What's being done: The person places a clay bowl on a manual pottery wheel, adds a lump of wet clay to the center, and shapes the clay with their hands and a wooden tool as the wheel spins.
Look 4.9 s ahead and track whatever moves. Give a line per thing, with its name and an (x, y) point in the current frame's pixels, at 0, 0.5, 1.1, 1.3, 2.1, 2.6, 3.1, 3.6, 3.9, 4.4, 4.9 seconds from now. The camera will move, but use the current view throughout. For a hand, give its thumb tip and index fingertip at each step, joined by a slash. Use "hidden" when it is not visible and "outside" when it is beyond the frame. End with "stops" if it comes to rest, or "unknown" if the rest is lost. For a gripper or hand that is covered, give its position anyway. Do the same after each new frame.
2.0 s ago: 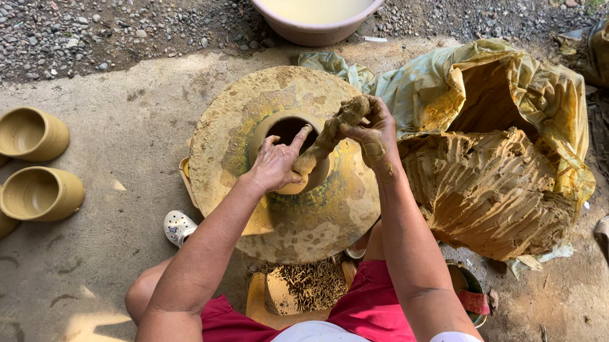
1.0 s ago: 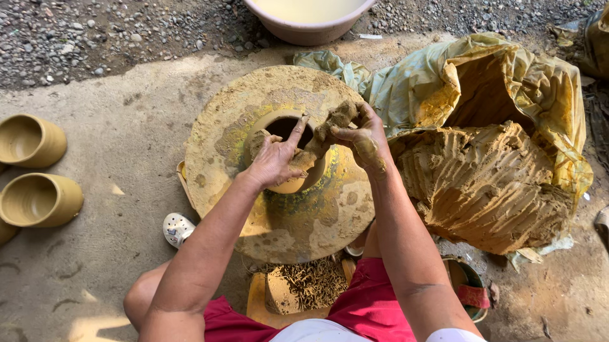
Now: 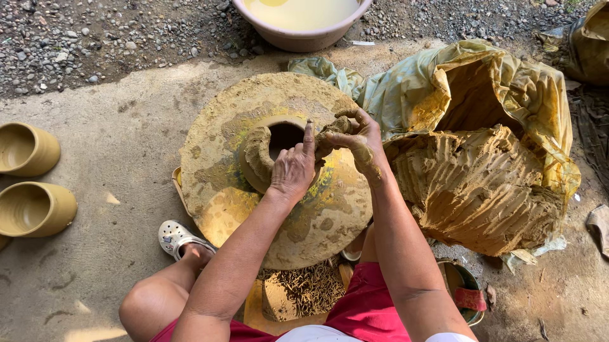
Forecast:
rolled lump of wet clay: (329, 136) (330, 136) (333, 136) (338, 131) (320, 145) (316, 141) (315, 141) (316, 143) (318, 142) (318, 146) (318, 149)
left hand: (305, 158)/(306, 123) (315, 158)/(310, 111) (344, 168)/(325, 97) (351, 165)/(342, 94) (285, 186)/(300, 130) (300, 182)/(296, 123) (303, 176)/(293, 123) (311, 172)/(297, 121) (234, 195)/(210, 191) (287, 168)/(275, 139) (304, 180)/(298, 126)
right hand: (330, 135)/(337, 115) (330, 137)/(333, 116) (331, 141)/(334, 118) (333, 138)/(335, 118) (332, 131)/(334, 115) (327, 127)/(331, 112) (323, 129)/(326, 115) (319, 132)/(321, 118) (323, 131)/(324, 117) (319, 151)/(317, 131) (319, 156)/(315, 137)

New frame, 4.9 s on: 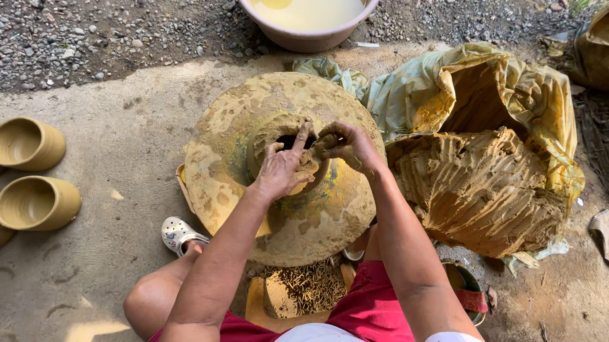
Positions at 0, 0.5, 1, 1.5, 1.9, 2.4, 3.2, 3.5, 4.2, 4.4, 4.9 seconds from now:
rolled lump of wet clay: (324, 147) (322, 144) (314, 154) (406, 171) (482, 186) stops
left hand: (308, 178)/(303, 124) (308, 173)/(305, 121) (297, 170)/(295, 122) (304, 185)/(310, 128) (308, 184)/(311, 126) (310, 178)/(312, 123) (313, 171)/(304, 114) (314, 170)/(304, 113) (212, 180)/(181, 169) (205, 180)/(204, 178) (262, 239)/(259, 236)
right hand: (324, 154)/(321, 135) (318, 158)/(319, 133) (318, 160)/(313, 150) (441, 135)/(456, 124) (391, 177)/(412, 146) (349, 204)/(352, 194) (346, 196)/(353, 193) (348, 196)/(353, 196) (333, 149)/(324, 134) (328, 146)/(327, 138) (328, 150)/(325, 140)

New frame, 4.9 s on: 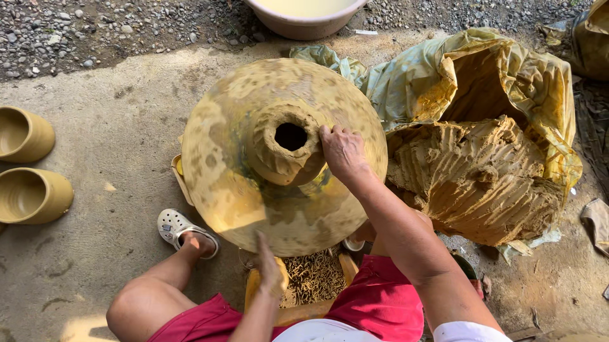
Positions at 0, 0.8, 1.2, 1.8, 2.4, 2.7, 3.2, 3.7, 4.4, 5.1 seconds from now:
left hand: (262, 235)/(259, 231) (334, 275)/(328, 263) (332, 274)/(326, 263) (274, 266)/(278, 263) (217, 214)/(202, 216) (219, 219)/(203, 224) (209, 192)/(174, 191) (210, 201)/(179, 199) (213, 189)/(183, 189) (286, 125)/(293, 83)
right hand: (331, 144)/(328, 134) (330, 144)/(327, 135) (329, 149)/(326, 137) (328, 149)/(325, 140) (297, 203)/(305, 207) (460, 133)/(469, 120) (368, 152)/(377, 142) (309, 163)/(295, 151) (277, 150)/(275, 122) (332, 212)/(331, 212)

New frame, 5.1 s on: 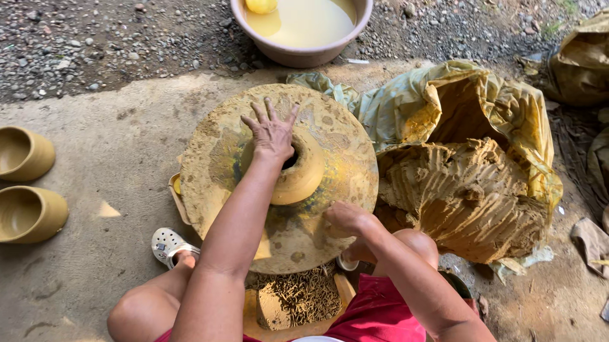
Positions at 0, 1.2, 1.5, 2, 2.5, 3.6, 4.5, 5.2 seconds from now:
left hand: (284, 141)/(291, 102) (280, 129)/(275, 92) (273, 130)/(284, 101) (275, 130)/(286, 101) (287, 127)/(287, 98) (286, 136)/(283, 97) (286, 134)/(284, 98) (279, 133)/(277, 100)
right hand: (328, 224)/(327, 224) (351, 194)/(352, 200) (339, 218)/(346, 221) (323, 229)/(326, 229) (327, 225)/(341, 223) (336, 202)/(336, 211) (319, 217)/(334, 215) (323, 205)/(333, 215)

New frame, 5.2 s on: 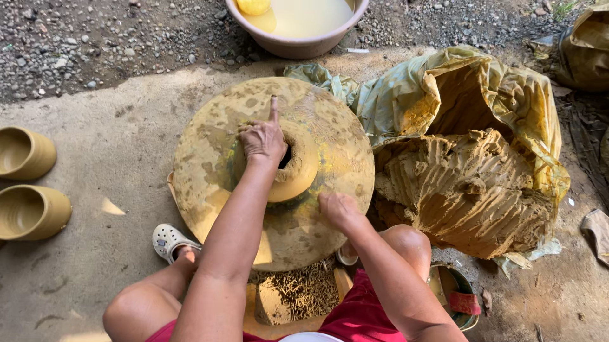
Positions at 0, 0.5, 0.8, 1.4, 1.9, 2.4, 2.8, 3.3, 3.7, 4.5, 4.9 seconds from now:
round pottery wheel: (274, 175) (272, 178) (275, 177) (273, 177) (273, 175) (271, 175) (272, 174) (272, 174) (280, 177) (258, 162) (261, 163)
left hand: (272, 130)/(268, 97) (280, 129)/(284, 90) (276, 136)/(273, 98) (274, 135)/(271, 94) (274, 131)/(275, 93) (273, 120)/(286, 89) (265, 123)/(274, 92) (261, 134)/(270, 98) (241, 130)/(215, 112) (181, 228)/(191, 216) (201, 239)/(211, 224)
right hand: (321, 202)/(331, 211) (325, 204)/(334, 200) (319, 209)/(333, 208) (318, 214)/(329, 216) (319, 211)/(333, 208) (326, 193)/(338, 184) (318, 211)/(331, 200) (315, 205)/(330, 194) (339, 181)/(345, 165) (415, 280)/(417, 280) (411, 276)/(410, 266)

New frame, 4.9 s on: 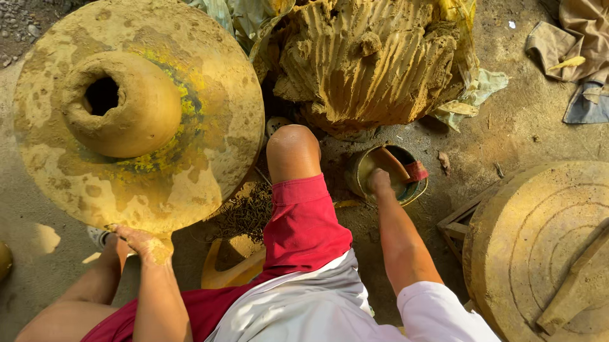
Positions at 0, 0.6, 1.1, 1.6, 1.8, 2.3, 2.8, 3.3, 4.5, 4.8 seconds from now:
round pottery wheel: (139, 116) (185, 139) (175, 124) (185, 115) (184, 115) (142, 124) (189, 115) (158, 118) (192, 112) (188, 112)
wet clay pot: (122, 105) (122, 105) (141, 110) (149, 108) (147, 108) (146, 106) (145, 107) (147, 106) (153, 106) (153, 106)
left hand: (109, 220)/(123, 201) (70, 185)/(78, 191) (180, 212)/(190, 210) (262, 223)/(264, 208) (261, 225)/(262, 210) (101, 177)/(96, 175) (255, 205)/(264, 207) (207, 209)/(213, 203) (275, 226)/(271, 211) (271, 227)/(268, 213)
right hand: (358, 179)/(357, 169) (270, 113)/(259, 88) (132, 75)/(98, 38) (142, 68)/(113, 27) (140, 71)/(110, 27) (144, 71)/(114, 27) (139, 72)/(107, 30) (139, 70)/(108, 27) (145, 61)/(101, 29) (142, 58)/(95, 29)

